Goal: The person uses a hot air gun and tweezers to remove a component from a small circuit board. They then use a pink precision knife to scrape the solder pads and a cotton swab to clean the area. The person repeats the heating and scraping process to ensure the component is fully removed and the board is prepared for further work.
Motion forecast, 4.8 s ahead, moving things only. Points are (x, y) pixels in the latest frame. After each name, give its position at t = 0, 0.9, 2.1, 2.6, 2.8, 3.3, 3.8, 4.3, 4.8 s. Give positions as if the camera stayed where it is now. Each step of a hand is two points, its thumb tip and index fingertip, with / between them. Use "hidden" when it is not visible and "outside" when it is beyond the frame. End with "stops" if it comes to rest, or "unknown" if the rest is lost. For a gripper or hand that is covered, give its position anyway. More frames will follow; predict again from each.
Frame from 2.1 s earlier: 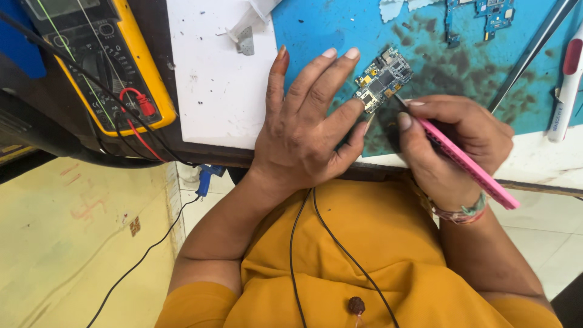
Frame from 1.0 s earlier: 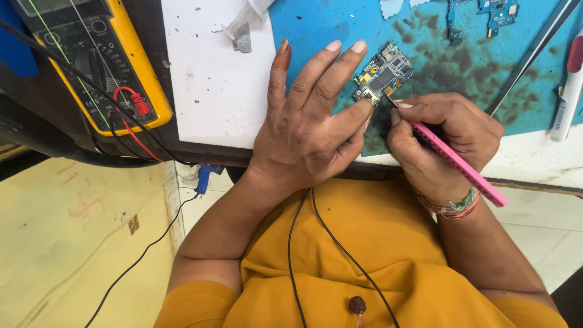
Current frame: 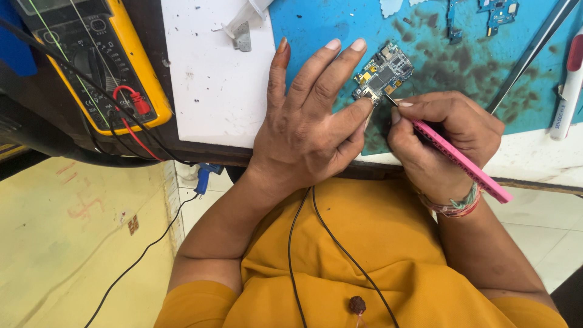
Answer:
pink precision knife: (451, 150) (450, 150) (451, 149) (449, 147) (451, 147) (452, 148) (453, 147) (453, 148) (466, 149)
right hand: (400, 109)/(408, 107) (400, 110)/(407, 109) (399, 112)/(407, 109) (400, 110)/(408, 107) (402, 109)/(410, 106) (402, 108)/(412, 106) (403, 107)/(412, 107) (404, 105)/(414, 105) (411, 108)/(427, 107)

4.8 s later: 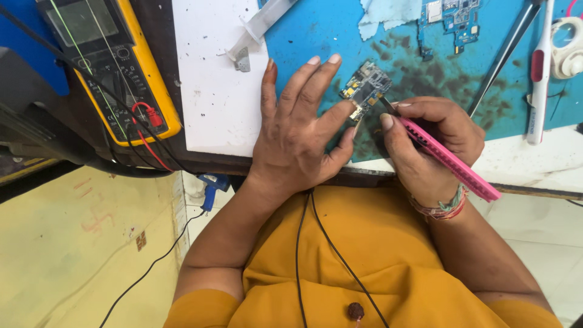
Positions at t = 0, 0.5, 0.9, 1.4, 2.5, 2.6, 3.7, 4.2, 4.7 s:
small circuit board with yellow components: (365, 87) (340, 80) (340, 77) (344, 79) stops
pink precision knife: (441, 151) (418, 159) (450, 119) (435, 123) (428, 120) stops
left hand: (352, 128)/(348, 106) (341, 118)/(333, 97) (343, 119)/(335, 98) (346, 120)/(338, 94) stops
right hand: (390, 117)/(404, 115) (396, 122)/(401, 116) (387, 100)/(393, 88) (382, 95)/(387, 90) (373, 100)/(379, 99) stops

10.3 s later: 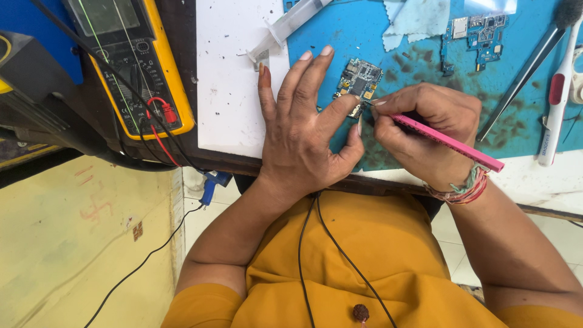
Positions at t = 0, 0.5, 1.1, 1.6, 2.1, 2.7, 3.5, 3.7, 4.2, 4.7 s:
pink precision knife: (435, 135) (437, 134) (436, 135) (436, 135) (434, 135) (434, 134) (434, 134) (435, 134) (435, 134) (459, 134)
right hand: (382, 111)/(388, 108) (385, 110)/(389, 110) (383, 112)/(388, 111) (382, 112)/(388, 110) (382, 111)/(387, 108) (381, 110)/(388, 110) (381, 111)/(386, 110) (382, 111)/(387, 109) (381, 112)/(386, 109) (389, 106)/(398, 101)

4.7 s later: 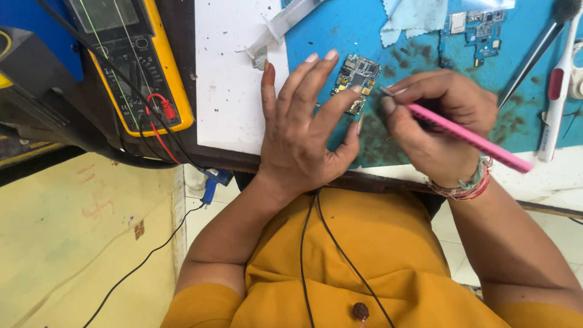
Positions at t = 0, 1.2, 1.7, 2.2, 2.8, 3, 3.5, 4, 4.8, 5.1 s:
pink precision knife: (458, 131) outside stops
black soldering iron: hidden hidden hidden hidden (477, 103) (486, 122) (435, 170) stops
right hand: (389, 104)/(398, 99) (463, 55)/(502, 36) (443, 62)/(455, 63) (438, 66)/(451, 65) (444, 117)/(480, 102) (475, 123)/(488, 97) (398, 137)/(411, 132) (394, 137)/(410, 133) stops

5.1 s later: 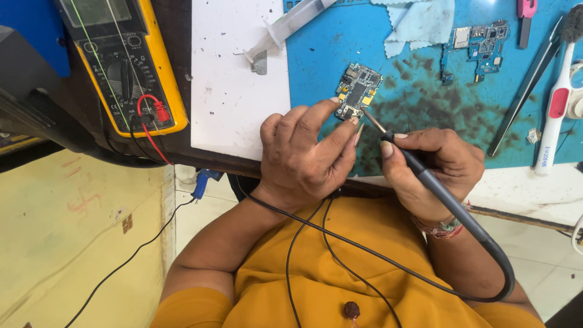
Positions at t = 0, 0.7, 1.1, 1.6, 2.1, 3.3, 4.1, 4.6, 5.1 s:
small circuit board with yellow components: (357, 92) (358, 92) (357, 93) (357, 94) (357, 94) (364, 98) (347, 113) (362, 90) (361, 92)
metal tweezers: (525, 94) (525, 94) (525, 94) (525, 94) (525, 94) (525, 94) (525, 94) (525, 94) outside
left hand: (352, 138)/(352, 118) (352, 137)/(354, 117) (353, 137)/(353, 117) (352, 138)/(353, 118) (351, 138)/(352, 117) (358, 143)/(353, 130) (354, 144)/(352, 128) (355, 146)/(352, 123) (329, 161)/(319, 146)

